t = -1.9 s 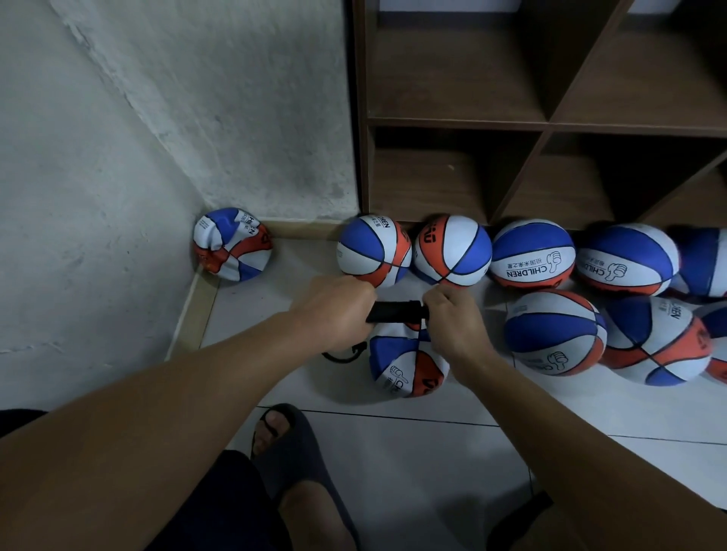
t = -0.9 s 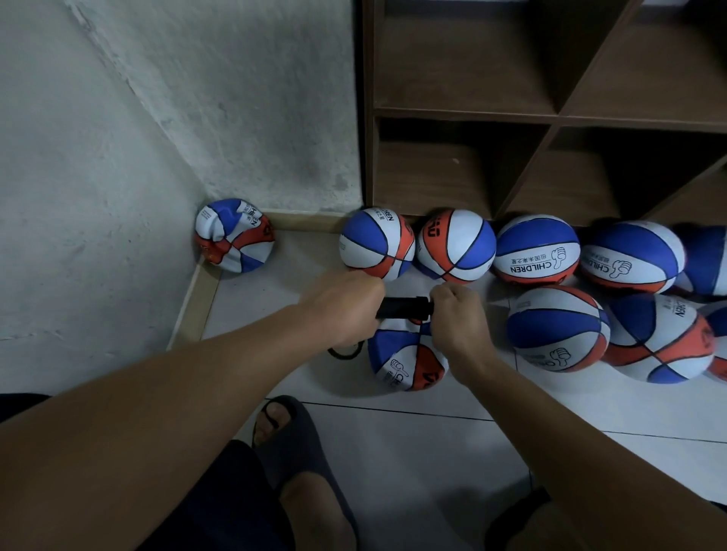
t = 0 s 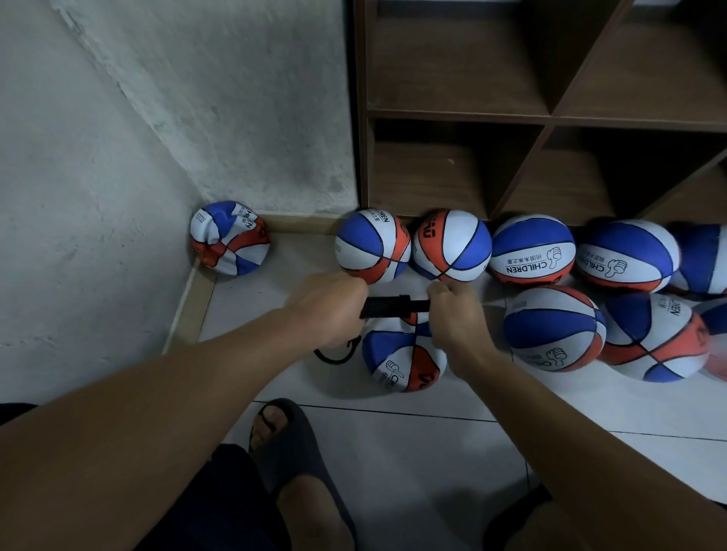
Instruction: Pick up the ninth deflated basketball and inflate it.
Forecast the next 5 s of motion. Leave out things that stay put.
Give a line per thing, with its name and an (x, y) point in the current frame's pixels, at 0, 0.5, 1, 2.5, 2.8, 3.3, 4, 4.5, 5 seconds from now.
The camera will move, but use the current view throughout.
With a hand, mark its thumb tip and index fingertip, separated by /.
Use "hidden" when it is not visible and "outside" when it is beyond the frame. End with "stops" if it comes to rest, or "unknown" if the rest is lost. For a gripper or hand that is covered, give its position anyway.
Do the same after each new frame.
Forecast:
black hand air pump: (377, 307) (368, 297) (375, 302) (383, 304) (364, 287) (382, 295) (361, 289) (388, 309) (358, 288)
left hand: (356, 309)/(349, 311) (353, 299)/(342, 305) (355, 303)/(346, 305) (360, 304)/(352, 305) (348, 290)/(338, 290) (364, 292)/(357, 297) (348, 291)/(335, 294) (365, 311)/(356, 311) (352, 296)/(330, 298)
right hand: (436, 290)/(436, 300) (454, 284)/(447, 290) (444, 285)/(438, 293) (427, 291)/(423, 302) (473, 280)/(479, 286) (443, 281)/(443, 289) (486, 278)/(490, 282) (437, 298)/(439, 307) (483, 276)/(487, 283)

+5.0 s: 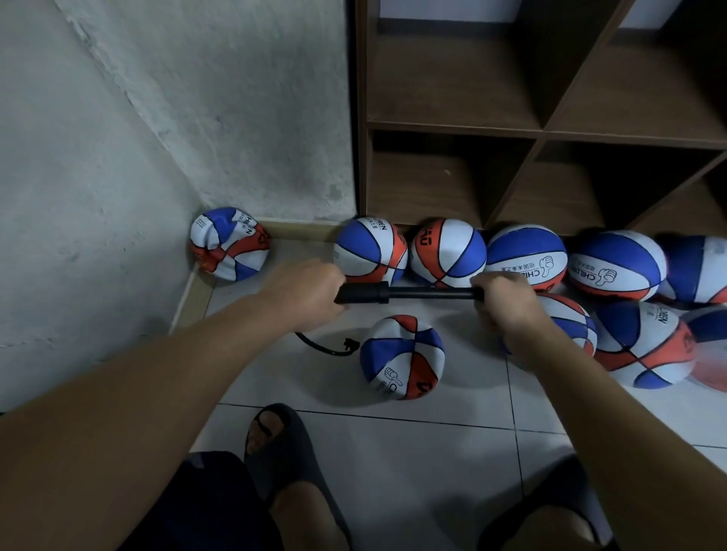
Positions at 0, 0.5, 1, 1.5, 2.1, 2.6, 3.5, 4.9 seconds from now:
black hand air pump: (357, 293) (376, 312) (370, 296) (375, 297) (369, 297) (379, 307) (377, 288) (381, 293)
left hand: (351, 301)/(329, 303) (363, 310)/(349, 310) (361, 297)/(344, 298) (363, 297)/(347, 298) (359, 297)/(344, 300) (359, 308)/(353, 307) (356, 290)/(347, 293) (361, 288)/(354, 296)
right hand: (477, 283)/(481, 289) (424, 302)/(416, 310) (459, 288)/(459, 291) (446, 289)/(443, 291) (460, 294)/(461, 297) (434, 299)/(431, 301) (476, 276)/(468, 279) (442, 283)/(435, 291)

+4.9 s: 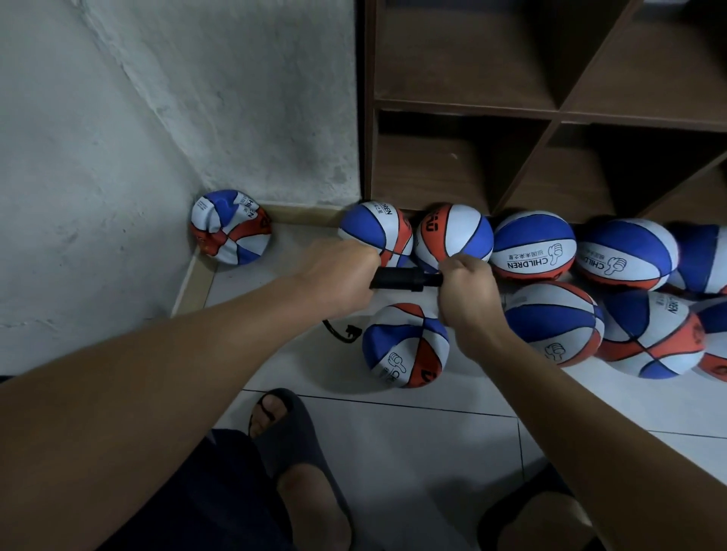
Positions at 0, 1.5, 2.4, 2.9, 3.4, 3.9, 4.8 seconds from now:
black hand air pump: (387, 278) (385, 293) (387, 292) (359, 285) (381, 297) (373, 288) (384, 304)
left hand: (366, 273)/(359, 281) (363, 291)/(356, 293) (367, 293)/(357, 295) (345, 286)/(336, 289) (359, 296)/(351, 300) (355, 291)/(344, 294) (365, 309)/(353, 309)
right hand: (450, 269)/(443, 277) (428, 279)/(421, 292) (438, 273)/(440, 284) (463, 270)/(461, 292) (438, 272)/(433, 292) (449, 265)/(445, 287) (427, 277)/(424, 301)

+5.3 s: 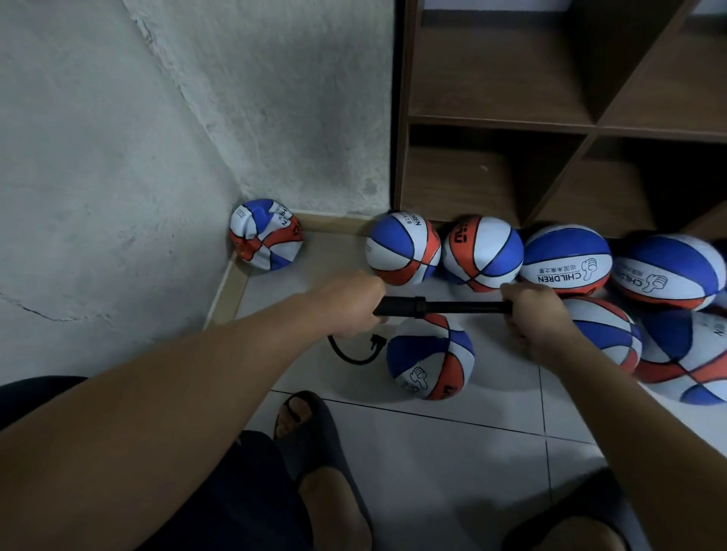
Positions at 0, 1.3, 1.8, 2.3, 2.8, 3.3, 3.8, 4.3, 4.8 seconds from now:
black hand air pump: (393, 306) (410, 310) (417, 316) (403, 306) (416, 324) (392, 303) (421, 307) (411, 304) (407, 303)
left hand: (385, 313)/(370, 309) (396, 317)/(381, 315) (403, 322)/(387, 320) (395, 313)/(381, 314) (395, 326)/(385, 326) (382, 305)/(367, 308) (395, 307)/(388, 310) (392, 304)/(381, 308) (391, 297)/(381, 302)
right hand: (508, 292)/(507, 299) (482, 302)/(477, 310) (459, 297)/(459, 312) (493, 289)/(488, 298) (454, 306)/(455, 325) (510, 290)/(509, 306) (467, 283)/(464, 304) (472, 284)/(469, 308) (480, 288)/(474, 310)

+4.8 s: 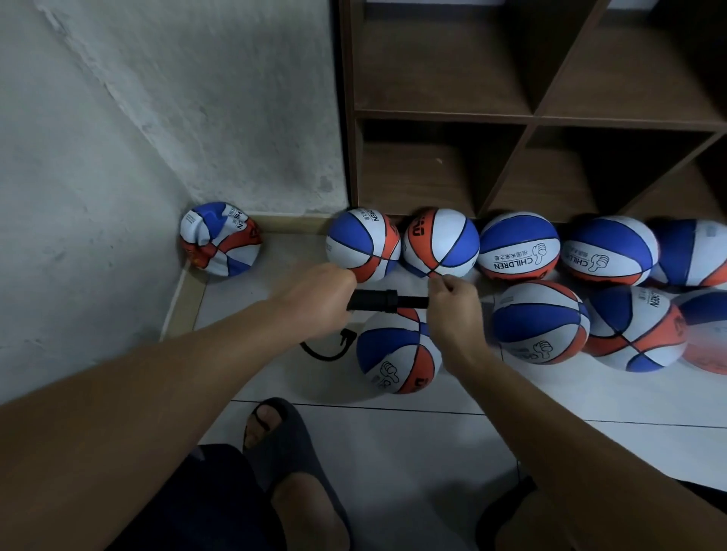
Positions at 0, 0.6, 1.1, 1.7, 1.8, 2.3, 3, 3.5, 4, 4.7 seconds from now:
left hand: (349, 295)/(338, 301) (360, 295)/(341, 302) (355, 294)/(339, 294) (359, 303)/(344, 304) (351, 299)/(335, 302) (353, 298)/(338, 302) (350, 302)/(334, 307) (363, 303)/(339, 308) stops
right hand: (436, 279)/(431, 302) (417, 274)/(417, 295) (445, 273)/(441, 290) (413, 278)/(414, 297) (426, 274)/(425, 296) (436, 289)/(431, 299) (444, 275)/(443, 290) (429, 278)/(426, 294) (413, 281)/(415, 300) (436, 275)/(433, 293)

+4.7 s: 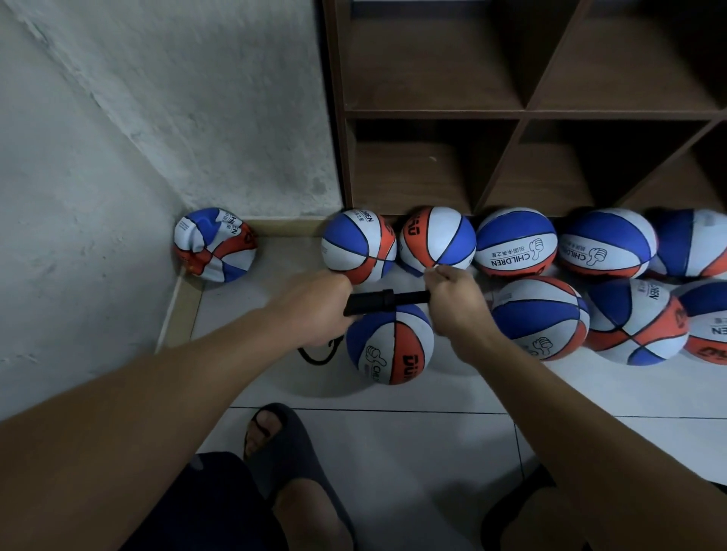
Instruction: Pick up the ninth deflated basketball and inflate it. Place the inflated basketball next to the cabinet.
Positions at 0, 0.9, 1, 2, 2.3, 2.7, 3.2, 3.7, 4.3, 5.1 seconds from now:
black hand air pump: (362, 303) (344, 291) (350, 293) (348, 283) (308, 285) (337, 295) (391, 305) (355, 261) (179, 185) (68, 164)
red, white and blue basketball: (390, 342) (390, 342) (390, 342) (390, 342) (376, 343) (417, 350) (428, 345) (436, 342) (443, 318) (340, 316)
left hand: (359, 311)/(338, 316) (327, 294)/(314, 301) (334, 298)/(323, 306) (333, 291)/(321, 289) (297, 301)/(285, 294) (341, 316)/(322, 318) (407, 328)/(388, 332) (370, 283)/(358, 286) (218, 214)/(197, 223) (94, 192)/(67, 207)
right hand: (432, 275)/(429, 293) (462, 268)/(465, 280) (458, 272)/(457, 281) (413, 246)/(394, 274) (377, 324)/(367, 301) (403, 369)/(432, 309) (408, 370)/(431, 299) (414, 378)/(437, 296) (422, 333)/(440, 268) (207, 256)/(215, 226)

